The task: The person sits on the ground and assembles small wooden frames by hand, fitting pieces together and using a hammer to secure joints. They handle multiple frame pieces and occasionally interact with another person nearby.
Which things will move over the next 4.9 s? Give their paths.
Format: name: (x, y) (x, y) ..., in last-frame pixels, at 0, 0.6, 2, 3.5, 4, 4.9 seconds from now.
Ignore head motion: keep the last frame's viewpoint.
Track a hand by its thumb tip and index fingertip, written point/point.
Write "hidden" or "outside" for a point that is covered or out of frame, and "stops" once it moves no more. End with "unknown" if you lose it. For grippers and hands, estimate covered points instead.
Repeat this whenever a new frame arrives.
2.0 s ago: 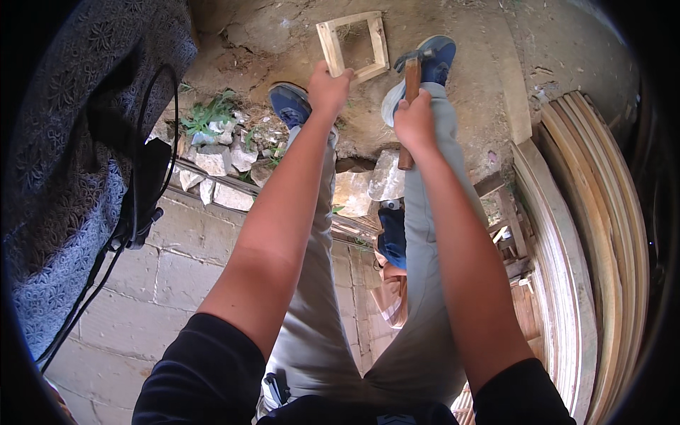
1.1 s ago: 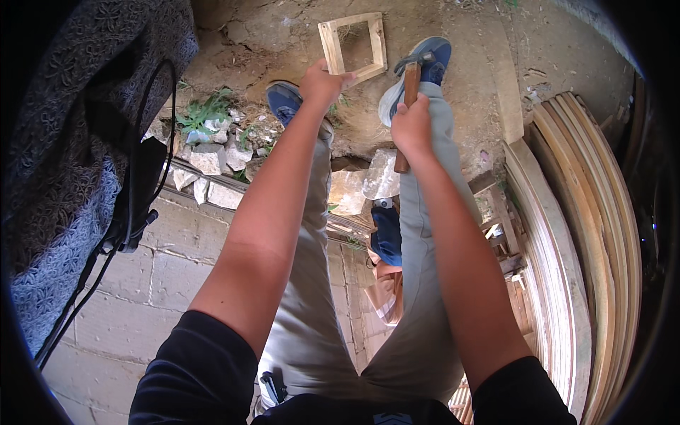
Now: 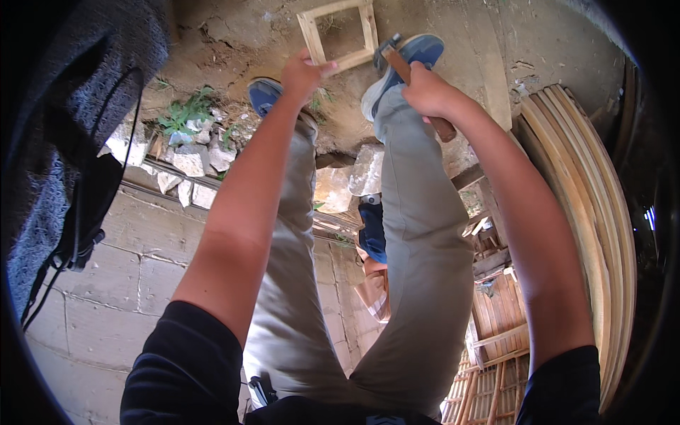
claw hammer with wooden handle: (410, 79) (386, 56) (367, 72) (377, 4) (376, 67) (355, 86)
left hand: (334, 66)/(317, 56) (314, 58)/(303, 49) (307, 59)/(296, 50) (310, 60)/(299, 47) (306, 57)/(297, 51) (302, 53)/(296, 49)
right hand: (405, 86)/(410, 78) (389, 63)/(396, 71) (359, 83)/(362, 96) (409, 1)/outside (408, 102)/(416, 87) (376, 111)/(376, 82)

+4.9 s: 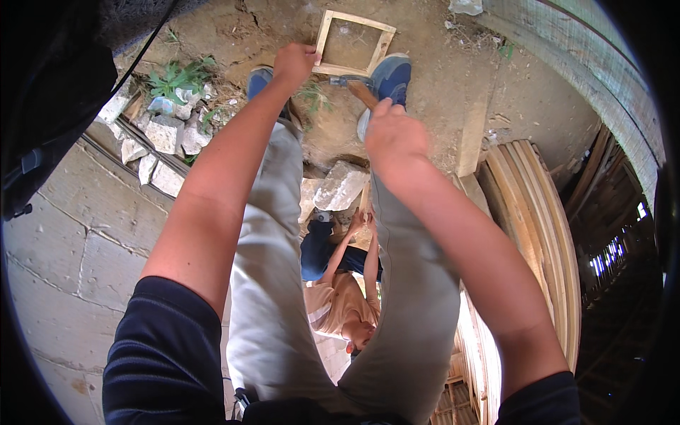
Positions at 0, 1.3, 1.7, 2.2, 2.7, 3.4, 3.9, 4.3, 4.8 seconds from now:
claw hammer with wooden handle: (371, 103) (381, 106) (381, 107) (380, 110) (377, 111) (363, 105) (364, 107) (355, 110) (355, 107)
left hand: (320, 56)/(314, 50) (323, 57)/(319, 52) (321, 58)/(317, 53) (320, 57)/(315, 51) (322, 58)/(317, 54) (318, 58)/(315, 55) (312, 63)/(314, 56) (308, 68)/(316, 56) (280, 54)/(284, 48)
right hand: (384, 132)/(390, 105) (406, 131)/(404, 111) (405, 131)/(401, 113) (400, 142)/(405, 124) (392, 143)/(399, 135) (361, 128)/(368, 133) (354, 94)/(360, 104) (341, 95)/(348, 104) (337, 112)/(339, 115)

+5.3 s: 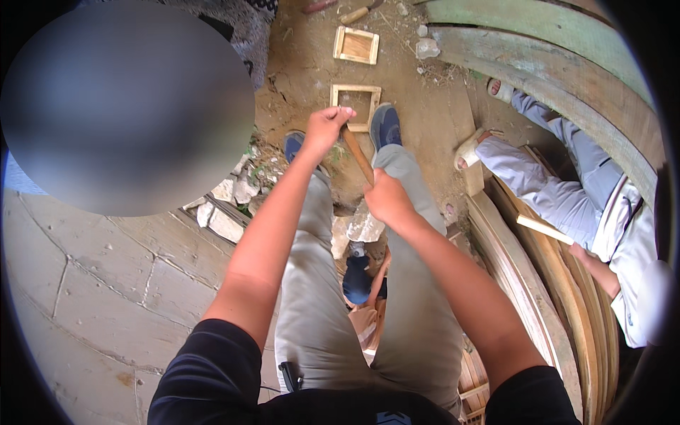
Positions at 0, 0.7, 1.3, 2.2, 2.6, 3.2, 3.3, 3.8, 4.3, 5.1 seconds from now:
open square wooden frame: (355, 107) (355, 107) (355, 107) (355, 107) (353, 111) (421, 121) (468, 136) (504, 336) (440, 326) (350, 379)
claw hammer with wooden handle: (359, 157) (377, 46) hidden hidden hidden hidden hidden hidden hidden hidden
left hand: (350, 111)/(353, 116) (294, 150)/(304, 159) (273, 251)/(283, 253) (287, 206)/(299, 215) (268, 204)/(277, 211) (300, 202)/(310, 207) (324, 200)/(329, 195) (353, 238)/(337, 224) (511, 309)/(499, 301) (515, 218)/(503, 207)
right hand: (368, 185)/(376, 181) (379, 58)/(380, 66) unknown

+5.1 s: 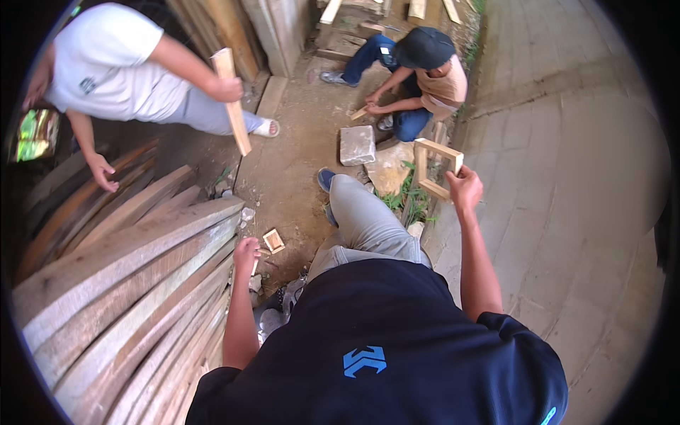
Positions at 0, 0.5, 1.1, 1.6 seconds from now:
open square wooden frame: (438, 170) (495, 220) (505, 217) (563, 174)
left hand: (252, 240)/(256, 241) (282, 203)/(285, 203) (311, 182)/(312, 185) (332, 169)/(332, 173)
right hand: (451, 173)/(458, 169) (510, 227)/(515, 223) (526, 220)/(532, 214) (581, 183)/(591, 175)

